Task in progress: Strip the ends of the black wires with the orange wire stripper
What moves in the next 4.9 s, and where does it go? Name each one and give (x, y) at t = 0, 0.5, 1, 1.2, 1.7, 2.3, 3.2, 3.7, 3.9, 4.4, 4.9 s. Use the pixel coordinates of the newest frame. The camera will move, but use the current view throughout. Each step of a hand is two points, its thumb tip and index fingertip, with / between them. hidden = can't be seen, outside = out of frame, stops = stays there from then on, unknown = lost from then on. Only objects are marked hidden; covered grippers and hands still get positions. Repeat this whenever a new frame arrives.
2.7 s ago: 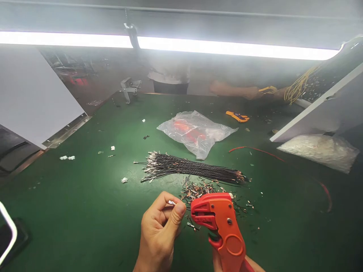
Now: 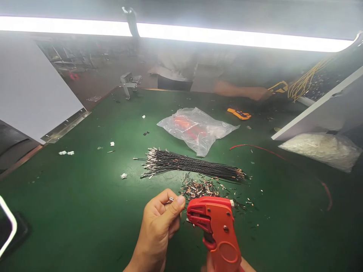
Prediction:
orange and red wire stripper: hidden hidden (221, 221) (202, 241) (208, 230) stops
short black wire: (180, 202) (173, 196) (184, 193) (197, 209) (211, 217) (215, 223) (216, 219) (216, 222) (212, 219) (210, 216) (198, 204)
left hand: (185, 193)/(174, 214) (177, 188)/(172, 205) (181, 199)/(185, 198) (189, 206)/(196, 205) (202, 219)/(211, 221) (205, 224)/(214, 229) unknown

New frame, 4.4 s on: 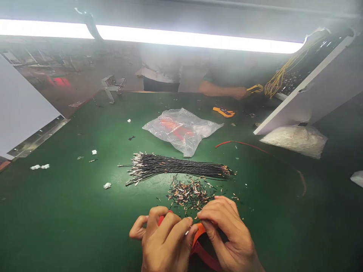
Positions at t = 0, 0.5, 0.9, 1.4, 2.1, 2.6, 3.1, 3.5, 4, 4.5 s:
orange and red wire stripper: (196, 236) (196, 236) (189, 241) (210, 199) (197, 230) (192, 235) (183, 242) (186, 241) (194, 233) hidden
short black wire: (193, 219) (182, 208) (173, 207) (162, 204) (176, 226) (173, 230) (173, 232) (178, 233) (185, 233) (180, 213)
left hand: (188, 218)/(191, 223) (172, 213)/(180, 213) (167, 215)/(174, 218) (152, 213)/(160, 216) (166, 228)/(170, 248) (167, 237)/(168, 263) (168, 242)/(172, 268) (172, 239)/(176, 262) (175, 236)/(182, 258) (169, 219)/(178, 225)
right hand: (208, 219)/(199, 222) (222, 214)/(218, 221) (202, 270)/(201, 225) (225, 226)/(209, 217) outside outside/(174, 262) outside/(164, 260) outside/(171, 256) outside/(184, 270) unknown

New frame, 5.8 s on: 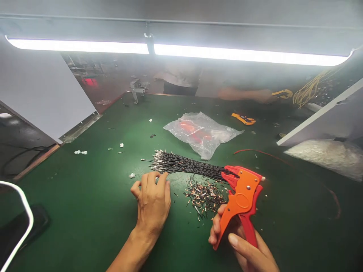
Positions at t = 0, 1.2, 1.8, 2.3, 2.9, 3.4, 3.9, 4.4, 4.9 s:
orange and red wire stripper: (243, 196) (237, 195) (241, 193) (246, 194) (257, 202) (279, 199) (319, 205) (258, 204) (274, 199)
long black wire: hidden hidden (185, 177) (216, 246) (209, 177) (192, 232) (226, 239) (171, 185) (169, 192)
left hand: (164, 180)/(168, 175) (177, 172)/(174, 169) (175, 191)/(182, 197) outside/(212, 256) (227, 206)/(212, 207) (220, 233)/(221, 230) (230, 253)/(222, 245) (195, 187)/(188, 193) (210, 199)/(204, 204)
right hand: (237, 234)/(220, 216) (240, 232)/(219, 215) (241, 225)/(224, 212) (251, 219)/(229, 211) (259, 244)/(236, 227) (263, 230)/(247, 216) (284, 222)/(274, 203) (248, 238)/(228, 209) (280, 226)/(255, 207)

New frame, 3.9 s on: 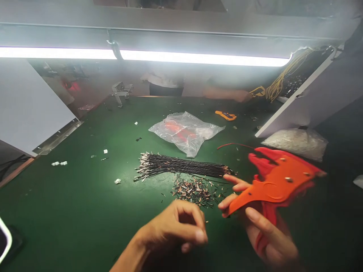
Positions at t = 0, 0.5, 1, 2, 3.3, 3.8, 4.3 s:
orange and red wire stripper: (275, 187) (230, 194) (242, 187) (217, 211) (213, 220) (207, 220) (212, 219)
long black wire: (201, 229) (150, 187) (150, 193) (179, 239) (176, 249) (191, 256) (194, 256)
left hand: (203, 241)/(199, 235) (173, 185)/(168, 192) (188, 195)/(184, 200) (186, 227)/(183, 235) (173, 231)/(180, 258) (184, 240)/(190, 264) (184, 236)/(189, 261)
right hand: (251, 206)/(243, 191) (221, 225)/(206, 201) (248, 210)/(226, 196) outside/(193, 233) outside/(187, 249) (215, 268)/(198, 263) (210, 251)/(199, 260)

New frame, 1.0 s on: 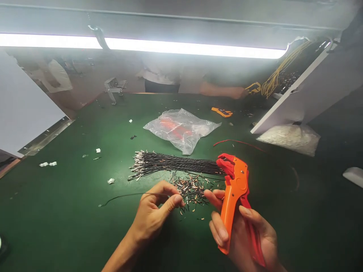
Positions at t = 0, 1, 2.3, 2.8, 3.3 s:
orange and red wire stripper: (237, 184) (212, 209) (207, 218) (201, 220) (207, 218)
long black wire: (142, 193) (171, 241) (168, 252) (184, 258) (188, 257)
left hand: (182, 194)/(179, 200) (179, 229)/(176, 237) (165, 232)/(172, 262) (177, 241)/(183, 266) (178, 237)/(182, 262)
right hand: (242, 207)/(221, 194) outside/(187, 233) outside/(181, 250) (209, 270)/(192, 264) (204, 251)/(194, 259)

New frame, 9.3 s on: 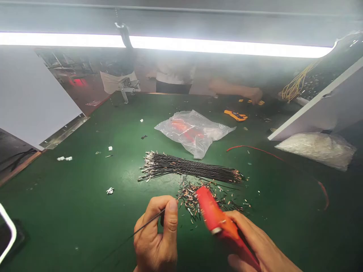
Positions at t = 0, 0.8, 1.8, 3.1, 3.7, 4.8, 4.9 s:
orange and red wire stripper: (221, 225) (199, 260) stops
long black wire: (139, 229) (183, 249) (217, 239) (207, 252) (201, 251) (166, 234) (169, 235)
left hand: (173, 201)/(179, 211) (201, 221)/(208, 232) (213, 230)/(218, 232) (207, 226)/(213, 237) (204, 223)/(211, 239) (186, 200)/(187, 214) (187, 201)/(188, 215)
right hand: (229, 261)/(218, 227) (225, 229)/(222, 222) (226, 217)/(220, 221) (220, 210)/(214, 210) (239, 221)/(250, 248) (221, 227)/(224, 246) (221, 224)/(225, 244)

